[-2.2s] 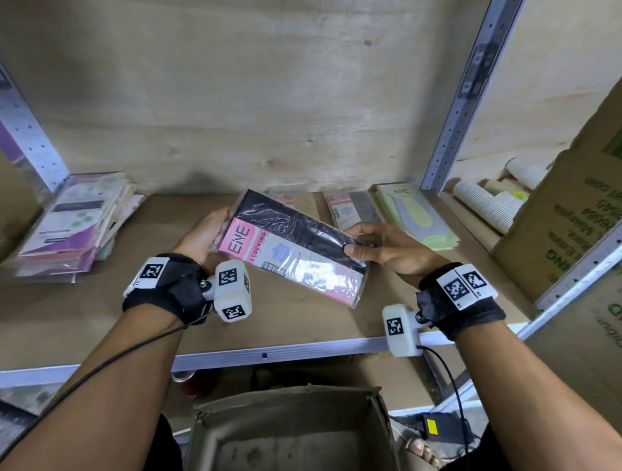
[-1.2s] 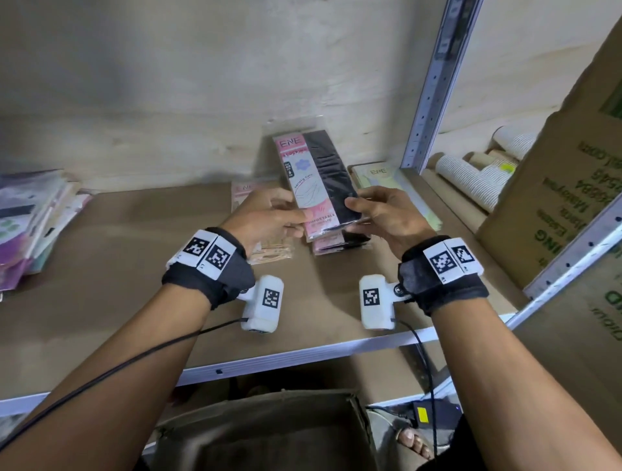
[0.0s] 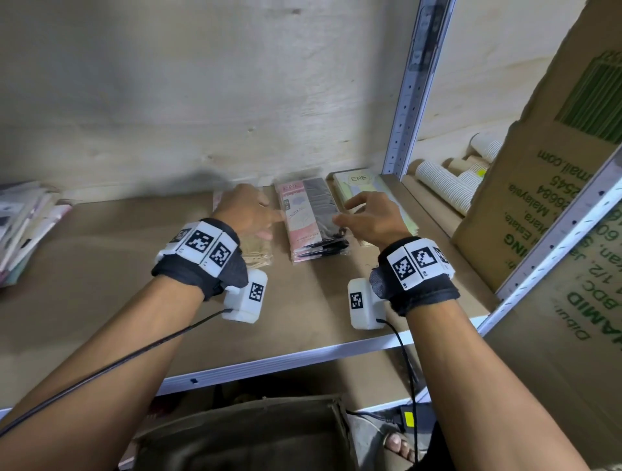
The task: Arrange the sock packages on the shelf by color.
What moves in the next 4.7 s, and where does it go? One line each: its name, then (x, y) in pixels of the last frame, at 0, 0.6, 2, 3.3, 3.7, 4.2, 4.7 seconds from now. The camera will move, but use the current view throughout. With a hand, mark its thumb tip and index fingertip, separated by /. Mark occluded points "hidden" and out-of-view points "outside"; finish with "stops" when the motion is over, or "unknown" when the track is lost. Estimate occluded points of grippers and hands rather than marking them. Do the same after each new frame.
beige socks package with purple label: (10, 209) (10, 209) (35, 242) (215, 194) (224, 225) (233, 262) (218, 245)
left hand: (285, 216)/(273, 209) (103, 226)/(104, 227) outside (107, 198)/(139, 203) (110, 198)/(147, 211) (165, 259)/(185, 255) (137, 223)/(151, 219)
right hand: (334, 216)/(343, 210) (221, 263)/(220, 266) (31, 267)/(14, 262) (249, 196)/(269, 184) (252, 201)/(255, 179) (248, 203)/(266, 191) (203, 245)/(200, 228)

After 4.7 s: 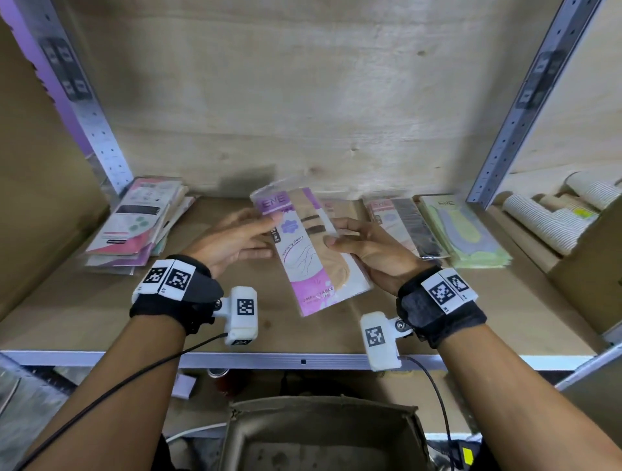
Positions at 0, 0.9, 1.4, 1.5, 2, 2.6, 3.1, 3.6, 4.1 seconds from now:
beige socks package with purple label: (311, 248) (308, 271) (309, 270) (308, 265) (294, 226) (265, 235) (269, 240) (270, 239) (267, 254)
left hand: (282, 219)/(278, 217) (240, 193)/(232, 226) (228, 196)/(233, 220) (218, 192)/(237, 216) (279, 246)/(275, 241) (250, 250)/(241, 244) (259, 248)/(250, 251) (256, 242)/(239, 244) (127, 220)/(128, 213)
right hand: (328, 245)/(321, 230) (330, 259)/(320, 248) (329, 260)/(322, 250) (330, 256)/(324, 248) (302, 228)/(315, 220) (280, 251)/(287, 244) (277, 250)/(289, 241) (278, 245)/(295, 237) (214, 230)/(209, 228)

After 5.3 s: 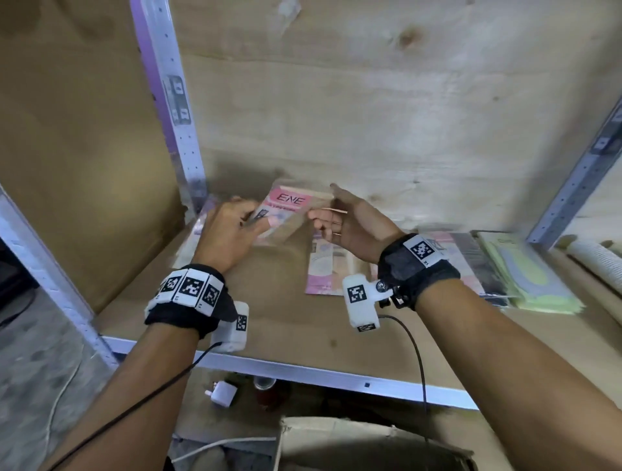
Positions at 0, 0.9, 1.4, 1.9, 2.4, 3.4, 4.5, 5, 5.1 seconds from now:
beige socks package with pink label: (289, 211) (388, 286) (400, 285) (409, 251) (407, 243) (400, 250) stops
left hand: (278, 219)/(272, 222) (347, 219)/(342, 222) (342, 220)/(337, 241) (334, 214)/(352, 235) (388, 262)/(382, 257) (357, 250)/(354, 254) (314, 254)/(310, 260) (297, 245)/(295, 245) (277, 232)/(275, 232)
right hand: (328, 189)/(317, 207) (414, 299)/(399, 289) (446, 297)/(433, 291) (439, 275)/(440, 265) (419, 269)/(425, 257) (420, 255)/(423, 242) (341, 288)/(340, 266) (338, 280)/(335, 262) (330, 273)/(324, 259)

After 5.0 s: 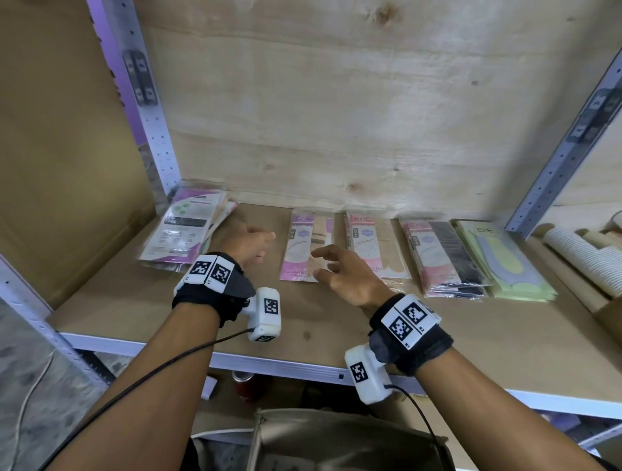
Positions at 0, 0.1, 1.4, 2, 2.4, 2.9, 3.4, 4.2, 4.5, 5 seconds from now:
beige socks package with purple label: (184, 225) (184, 225) (207, 224) (310, 231) (344, 260) (356, 274) (348, 274) (347, 275) (351, 268) (335, 248)
left hand: (272, 235)/(270, 234) (250, 222)/(248, 221) (198, 200)/(200, 215) (300, 218)/(302, 216) (300, 211)/(296, 213) (297, 210)/(290, 235) (285, 209)/(286, 237) (277, 202)/(282, 222) (245, 203)/(272, 225) (314, 267)/(312, 255)
right hand: (313, 270)/(310, 252) (304, 263)/(299, 249) (238, 236)/(229, 229) (345, 235)/(351, 221) (377, 266)/(370, 256) (393, 279)/(382, 267) (392, 274)/(380, 269) (387, 275)/(377, 269) (384, 273)/(379, 265) (353, 267)/(361, 257)

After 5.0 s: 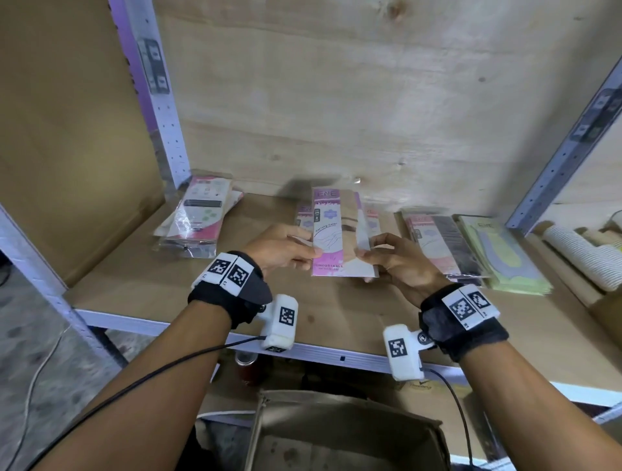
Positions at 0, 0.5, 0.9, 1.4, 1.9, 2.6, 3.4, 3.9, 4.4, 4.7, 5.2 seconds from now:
beige socks package with purple label: (342, 233) (312, 219) (312, 234) (313, 233) (312, 234) (314, 220) stops
beige socks package with pink label: (201, 209) (201, 209) (201, 209) (201, 209) (201, 209) (201, 208) (259, 187) (333, 225) (355, 263) (365, 258) (354, 262)
left hand: (320, 254)/(317, 243) (292, 239)/(287, 232) (291, 252)/(290, 247) (293, 250)/(291, 244) (291, 244)/(288, 243) (185, 222)/(182, 222) (243, 193)/(239, 195) (317, 207)/(319, 209) (322, 191)/(318, 193) (317, 196)/(314, 214) (296, 230)/(304, 236)
right hand: (357, 255)/(364, 246) (328, 243)/(334, 236) (329, 253)/(337, 241) (332, 254)/(336, 241) (334, 256)/(339, 243) (232, 232)/(231, 224) (302, 173)/(289, 182) (347, 246)/(350, 253) (389, 263)/(389, 268) (412, 258)/(408, 254) (414, 270)/(399, 261)

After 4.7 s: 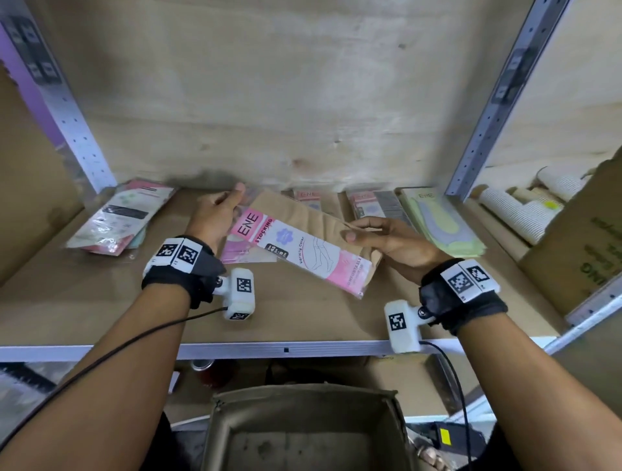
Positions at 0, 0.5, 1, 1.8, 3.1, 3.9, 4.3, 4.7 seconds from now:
beige socks package with pink label: (305, 243) (294, 249) (303, 225) (286, 217) (306, 210) (321, 205) (321, 216) (315, 210)
left hand: (245, 184)/(248, 204) (229, 223)/(235, 229) (266, 199)/(279, 225) (282, 218)/(282, 215) (306, 251)/(311, 242) (311, 238)/(301, 228) (313, 241)/(298, 232) (312, 227)/(286, 218)
right hand: (346, 238)/(343, 234) (347, 250)/(335, 243) (336, 233)/(330, 226) (330, 240)/(331, 232) (334, 248)/(334, 236) (338, 238)/(347, 220) (339, 246)/(348, 231) (337, 238)/(350, 219)

